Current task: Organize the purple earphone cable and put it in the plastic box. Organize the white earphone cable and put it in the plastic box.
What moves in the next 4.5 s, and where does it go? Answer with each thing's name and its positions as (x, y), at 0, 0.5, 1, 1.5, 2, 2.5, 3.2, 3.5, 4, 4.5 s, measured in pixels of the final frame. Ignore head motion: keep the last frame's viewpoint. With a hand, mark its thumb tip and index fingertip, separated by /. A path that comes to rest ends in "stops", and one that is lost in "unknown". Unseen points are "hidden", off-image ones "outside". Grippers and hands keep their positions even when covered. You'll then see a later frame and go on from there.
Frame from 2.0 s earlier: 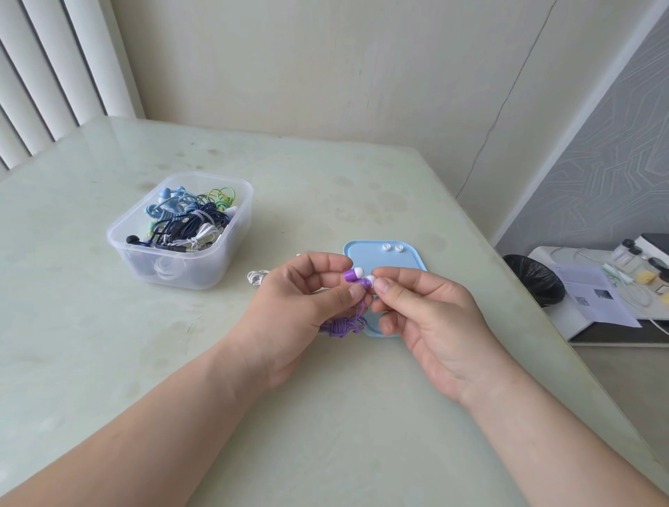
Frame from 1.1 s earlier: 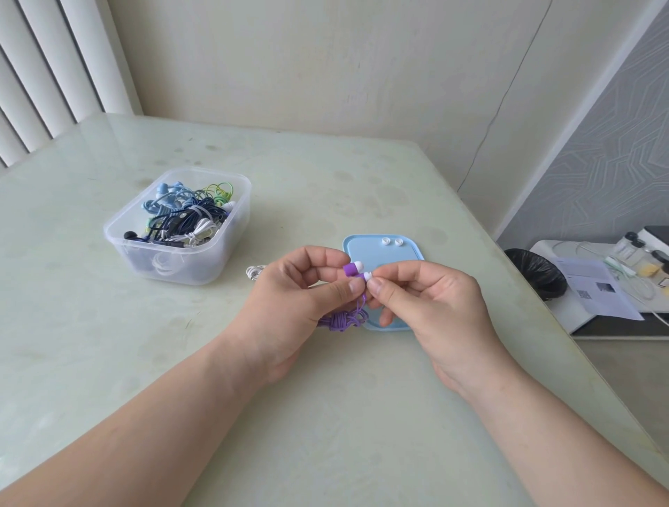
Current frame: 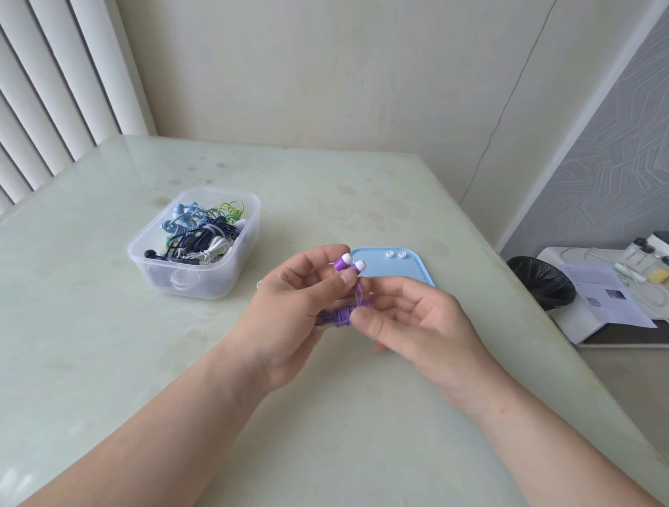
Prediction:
purple earphones: (344, 305) (347, 273) (181, 176) (180, 208) (179, 237) stops
white earphones: (260, 284) (260, 284) (260, 284) (260, 284) (299, 286) (328, 287) (353, 347) (353, 352) stops
small white ear tip: (402, 254) (402, 254) (402, 254) (402, 254) (402, 254) (400, 253) (398, 311) (392, 312) (391, 310) (389, 305)
left hand: (353, 281)/(354, 258) (345, 272)/(347, 264) (191, 186)/(192, 173) (187, 212)/(182, 222) (323, 268)/(297, 272) (315, 278)/(328, 282) (367, 309)/(376, 305) (367, 317)/(372, 314) (372, 315)/(373, 315) (373, 310)/(371, 309)
right hand: (362, 314)/(360, 290) (358, 284)/(357, 271) (286, 235)/(275, 229) (325, 240)/(316, 237) (424, 250)/(414, 244) (411, 256)/(403, 260) (396, 323)/(399, 313) (391, 328)/(394, 316) (391, 326)/(394, 316) (396, 323)/(395, 312)

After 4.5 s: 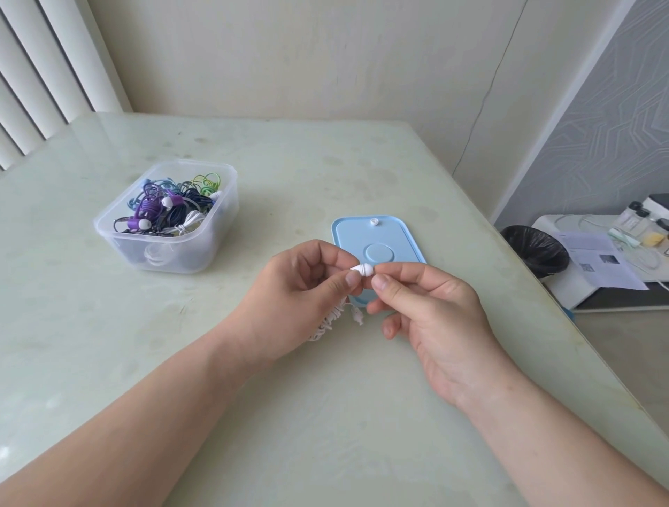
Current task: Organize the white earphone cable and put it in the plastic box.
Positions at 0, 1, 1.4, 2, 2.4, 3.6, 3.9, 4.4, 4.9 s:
white earphones: (333, 315) (337, 299) (367, 332) (322, 285) (319, 278) (350, 316) (349, 316) (348, 319) (353, 308)
small white ear tip: (369, 270) (333, 246) hidden hidden hidden (337, 273) (334, 273) (334, 275) (328, 267)
small white ear tip: (374, 222) (374, 222) (374, 222) (374, 222) (374, 222) (368, 270) (364, 273) (364, 275) (355, 262)
left hand: (353, 276)/(352, 275) (337, 258)/(341, 246) (357, 285)/(365, 278) (325, 252)/(332, 252) (319, 245)/(328, 246) (353, 284)/(356, 282) (351, 284)/(353, 284) (352, 287)/(354, 285) (345, 275)/(358, 258)
right hand: (377, 287)/(375, 276) (368, 304)/(370, 284) (376, 295)/(373, 274) (373, 223)/(372, 219) (381, 221)/(381, 230) (369, 288)/(370, 275) (366, 288)/(366, 279) (368, 286)/(368, 278) (369, 284)/(367, 261)

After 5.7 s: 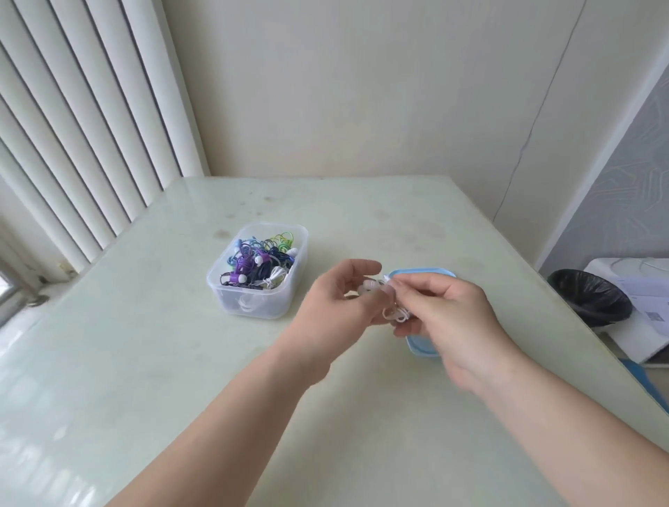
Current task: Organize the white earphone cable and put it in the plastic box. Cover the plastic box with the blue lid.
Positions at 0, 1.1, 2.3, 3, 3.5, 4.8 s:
white earphones: (389, 301) (282, 234) hidden hidden hidden hidden
blue plastic lid: (423, 308) (423, 308) (430, 196) (350, 258) (340, 260) (337, 234)
clear plastic box: (258, 273) (267, 276) (340, 267) (344, 296) (340, 297) (341, 263)
left hand: (391, 289)/(382, 274) (306, 271)/(285, 271) (408, 290)/(410, 214) (324, 294)/(357, 273) (327, 302)/(342, 274) (343, 266)/(349, 256)
right hand: (393, 284)/(390, 281) (361, 261)/(354, 267) (453, 189)/(429, 211) (381, 257)/(388, 255) (374, 248)/(370, 250) (372, 243)/(364, 256)

